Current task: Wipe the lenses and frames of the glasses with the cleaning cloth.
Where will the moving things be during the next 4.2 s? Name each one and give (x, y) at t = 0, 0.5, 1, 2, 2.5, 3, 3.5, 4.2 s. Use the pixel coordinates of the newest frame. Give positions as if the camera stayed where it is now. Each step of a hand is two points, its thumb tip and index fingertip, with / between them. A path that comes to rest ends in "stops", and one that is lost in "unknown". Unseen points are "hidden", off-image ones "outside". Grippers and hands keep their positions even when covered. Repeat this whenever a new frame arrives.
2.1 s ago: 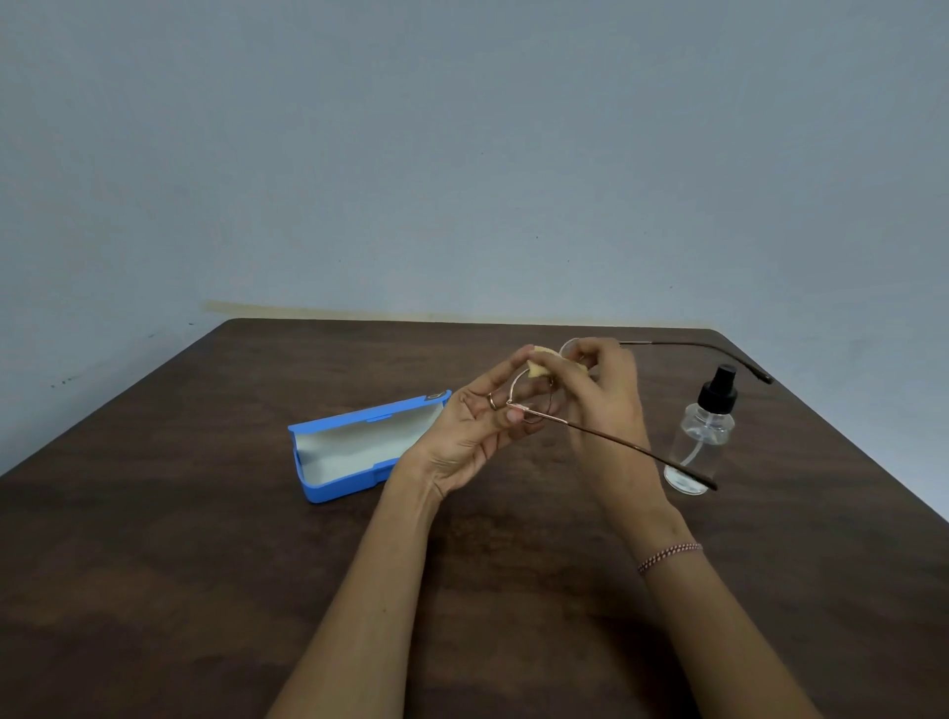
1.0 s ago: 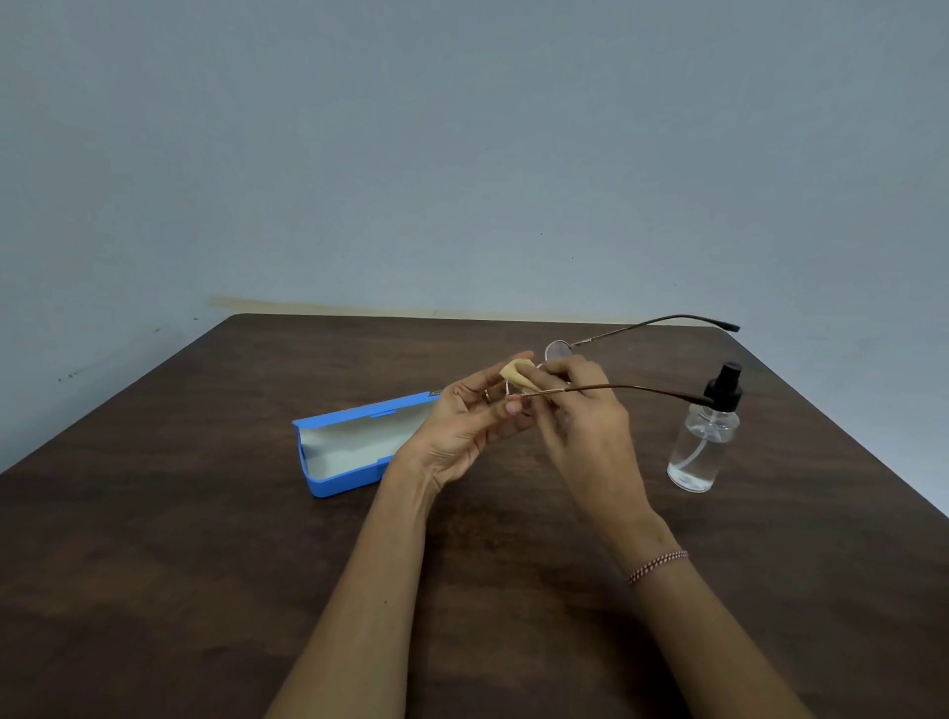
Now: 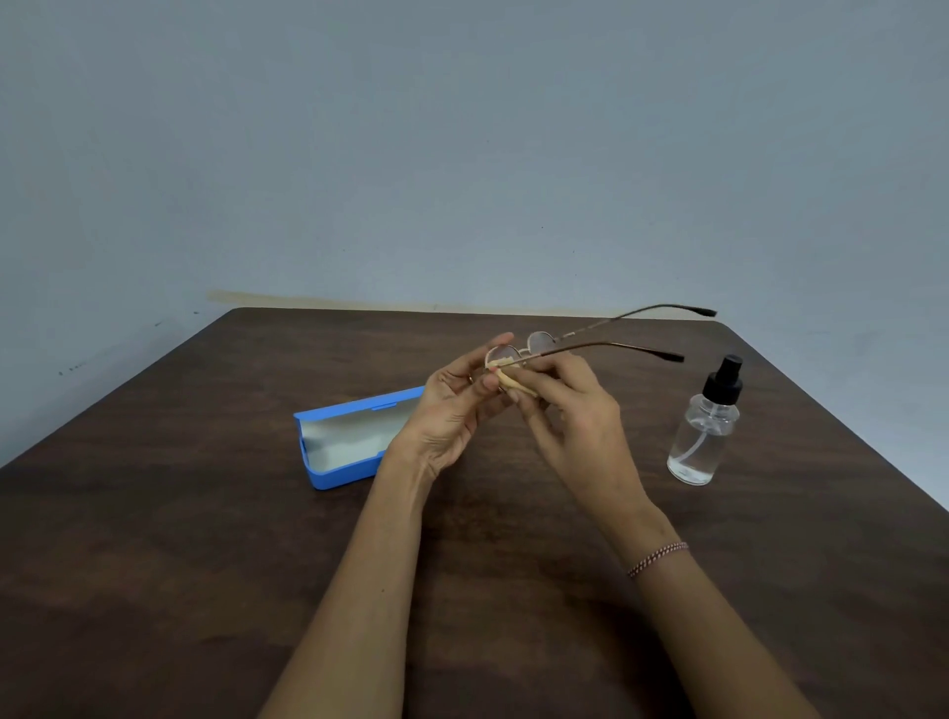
round wire-frame glasses: (523, 351) (540, 352) (547, 366) (541, 352) (516, 340) (513, 332) (541, 346) (526, 342)
yellow cleaning cloth: (512, 379) (522, 359) (532, 363) (536, 367) (516, 378) (516, 367) (539, 365) (529, 375)
left hand: (511, 380)/(523, 340) (532, 394)/(540, 344) (537, 400)/(549, 358) (534, 395)/(541, 344) (515, 373)/(513, 329) (498, 359)/(504, 324) (541, 391)/(538, 340) (530, 383)/(526, 334)
right hand: (519, 390)/(508, 364) (540, 379)/(526, 342) (568, 381)/(538, 343) (547, 378)/(536, 344) (518, 390)/(510, 363) (528, 385)/(519, 352) (549, 378)/(540, 344) (528, 380)/(523, 360)

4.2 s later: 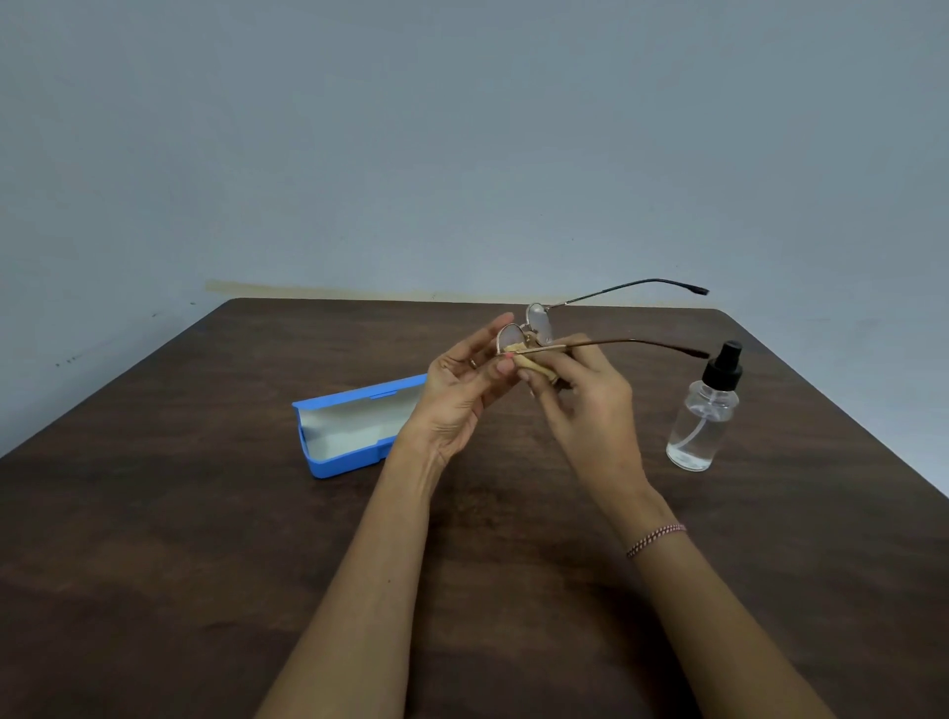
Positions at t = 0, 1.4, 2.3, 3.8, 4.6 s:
round wire-frame glasses: (525, 328) (541, 335) (516, 314) (514, 341) (519, 360)
yellow cleaning cloth: (528, 362) (526, 351) (533, 355) (550, 361) (531, 345)
left hand: (528, 369)/(524, 320) (535, 374)/(541, 328) (485, 336)/(505, 305) (537, 346)/(551, 328) (554, 377)/(558, 351)
right hand: (527, 366)/(521, 346) (539, 368)/(530, 333) (561, 364)/(539, 341) (554, 366)/(552, 339) (558, 363)/(526, 341)

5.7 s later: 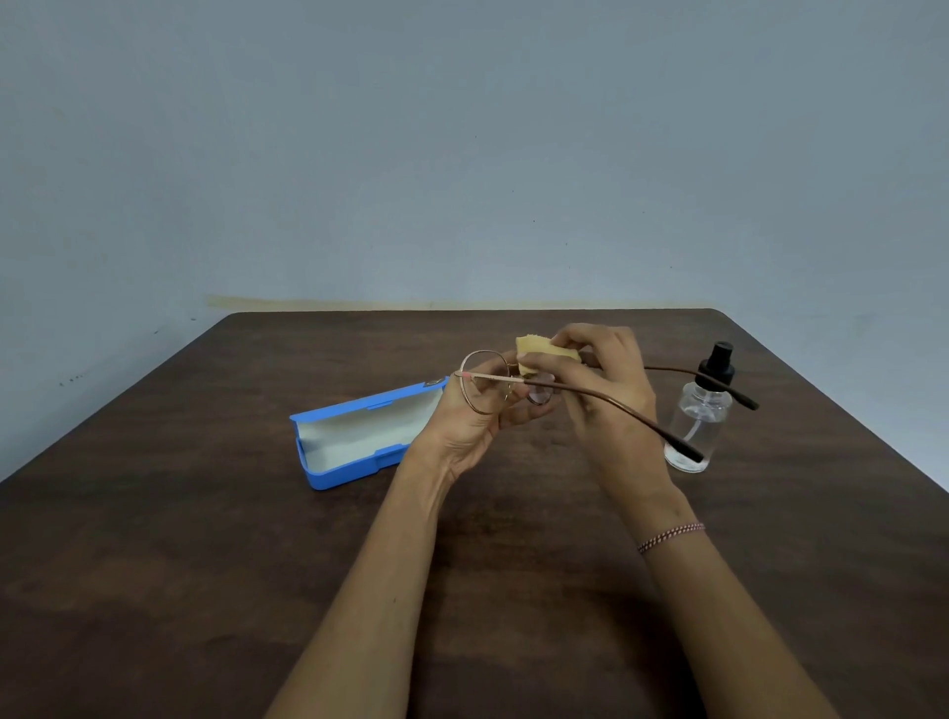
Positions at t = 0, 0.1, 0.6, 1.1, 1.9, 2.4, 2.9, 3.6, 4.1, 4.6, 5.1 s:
round wire-frame glasses: (513, 368) (515, 370) (491, 355) (511, 367) (500, 364) (490, 351) (465, 339) (502, 355) (506, 358) (487, 353) (494, 360)
yellow cleaning cloth: (541, 353) (535, 354) (514, 351) (535, 341) (522, 343) (516, 355) (520, 362) (533, 358) (528, 355) (509, 353) (510, 345)
left hand: (545, 384)/(550, 362) (548, 385)/(552, 366) (520, 364)/(526, 328) (547, 382)/(541, 330) (523, 364)/(529, 324) (525, 356)/(517, 331) (491, 343)/(495, 323) (530, 373)/(538, 350) (533, 374)/(541, 363) (525, 364)/(520, 342) (519, 373)/(525, 333)
right hand: (546, 364)/(526, 350) (546, 369)/(522, 351) (537, 372)/(515, 340) (564, 360)/(542, 329) (542, 368)/(520, 328) (537, 374)/(518, 340) (545, 381)/(524, 343) (549, 353)/(545, 334) (533, 370)/(532, 344) (531, 378)/(513, 340) (513, 368)/(496, 360)

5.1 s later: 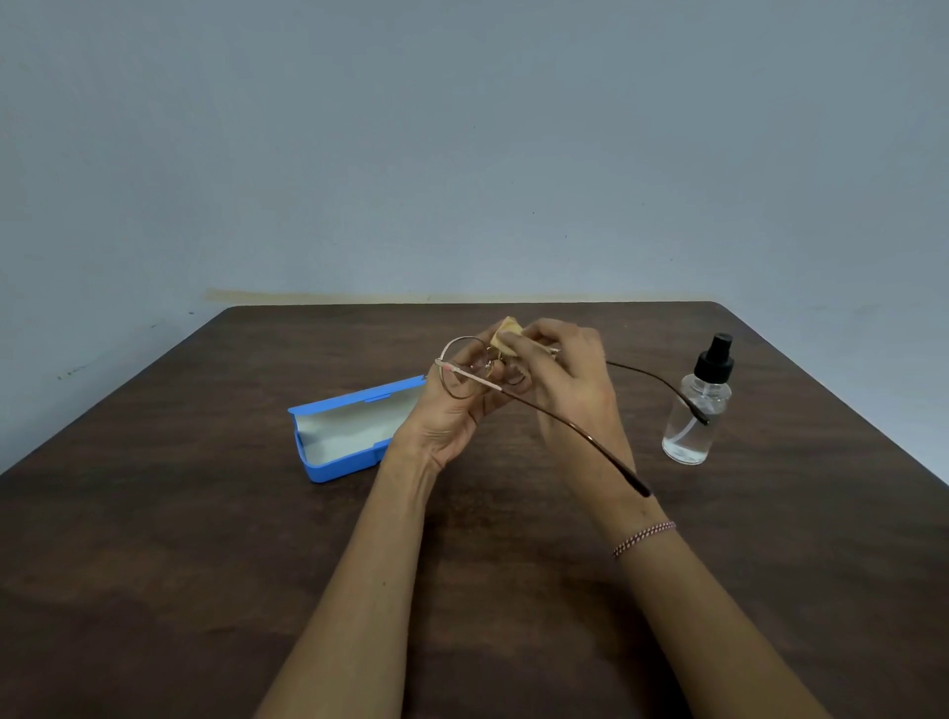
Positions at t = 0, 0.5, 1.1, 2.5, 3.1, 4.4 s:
round wire-frame glasses: (492, 353) (497, 354) (500, 347) (492, 341) (502, 336) (575, 355)
yellow cleaning cloth: (509, 338) (525, 335) (530, 340) (523, 353) (550, 349) (656, 310)
left hand: (517, 366)/(524, 326) (515, 351)/(525, 322) (523, 361)/(529, 331) (511, 352)/(513, 327) (520, 335)/(538, 345) (528, 348)/(556, 303)
right hand: (511, 361)/(494, 353) (543, 357)/(525, 327) (542, 377)/(528, 337) (530, 367)/(522, 340) (557, 351)/(545, 340) (659, 299)/(650, 276)

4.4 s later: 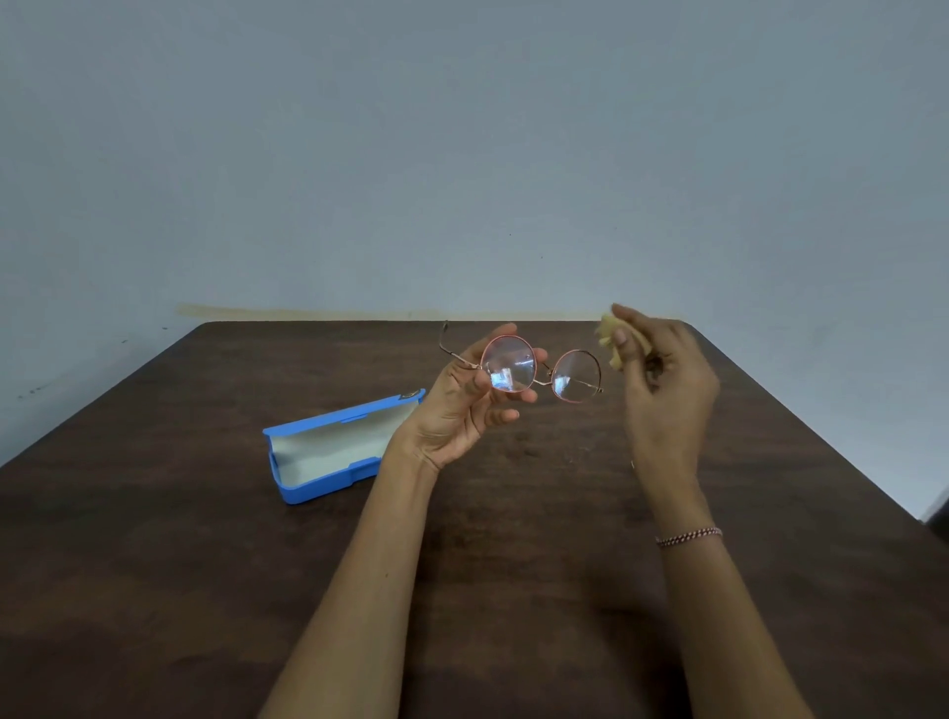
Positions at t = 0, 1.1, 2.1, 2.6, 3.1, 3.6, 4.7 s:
round wire-frame glasses: (544, 381) (523, 383) (525, 367) (537, 372) (522, 374) (512, 381) (506, 374)
yellow cleaning cloth: (621, 336) (514, 350) (511, 374) (527, 365) (520, 361) (498, 358) (482, 368)
left hand: (499, 374)/(527, 330) (492, 365)/(532, 336) (504, 364)/(524, 328) (502, 360)/(524, 319) (496, 377)/(507, 322) (500, 384)/(515, 337) (482, 370)/(503, 327)
right hand: (624, 327)/(616, 305) (537, 368)/(516, 335) (513, 387)/(504, 353) (537, 374)/(525, 351) (534, 376)/(518, 347) (518, 376)/(500, 343) (507, 386)/(490, 359)

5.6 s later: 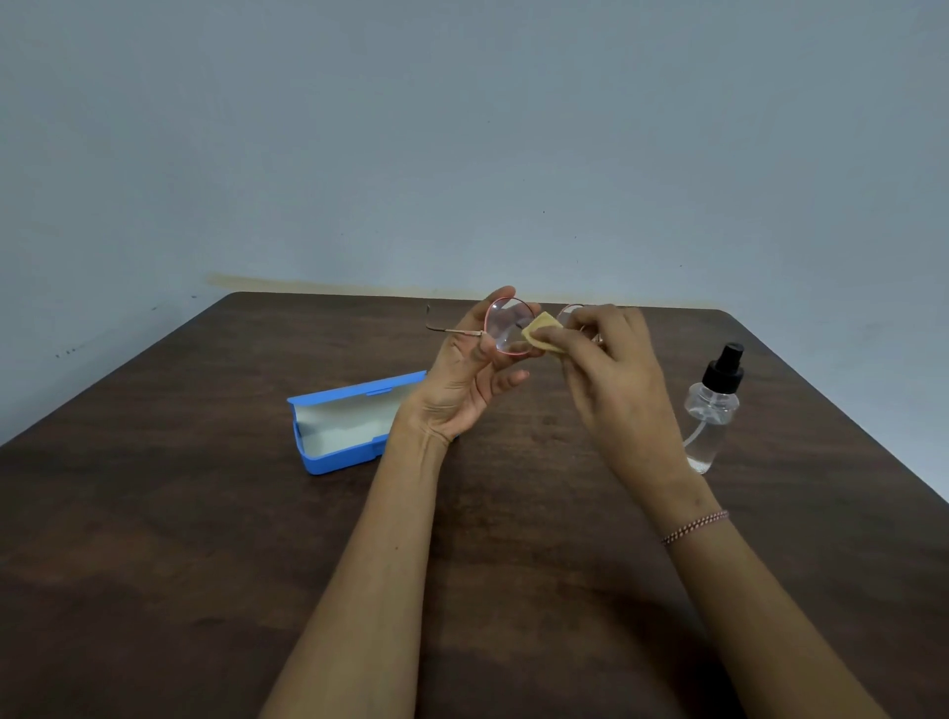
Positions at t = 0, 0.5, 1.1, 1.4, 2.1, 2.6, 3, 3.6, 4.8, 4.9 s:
round wire-frame glasses: (543, 341) (538, 340) (564, 358) (551, 347) (545, 348) (562, 327) (541, 320) (526, 317) (538, 320) (539, 316)
yellow cleaning cloth: (543, 332) (561, 331) (556, 330) (534, 343) (608, 325) (636, 316) (613, 323) (573, 321) (550, 331) (551, 329)
left hand: (504, 327)/(522, 282) (499, 330)/(520, 286) (548, 346)/(563, 308) (526, 335)/(543, 296) (501, 327)/(530, 290) (548, 340)/(568, 307) (571, 342)/(589, 314) (561, 339)/(569, 293) (570, 351)/(581, 341) (571, 348)/(583, 335)
right hand: (574, 351)/(554, 324) (597, 354)/(563, 327) (567, 346)/(560, 314) (552, 352)/(534, 335) (592, 327)/(586, 311) (613, 313)/(616, 292) (592, 322)/(602, 312) (569, 333)/(572, 298) (564, 345)/(553, 319) (568, 344)/(556, 316)

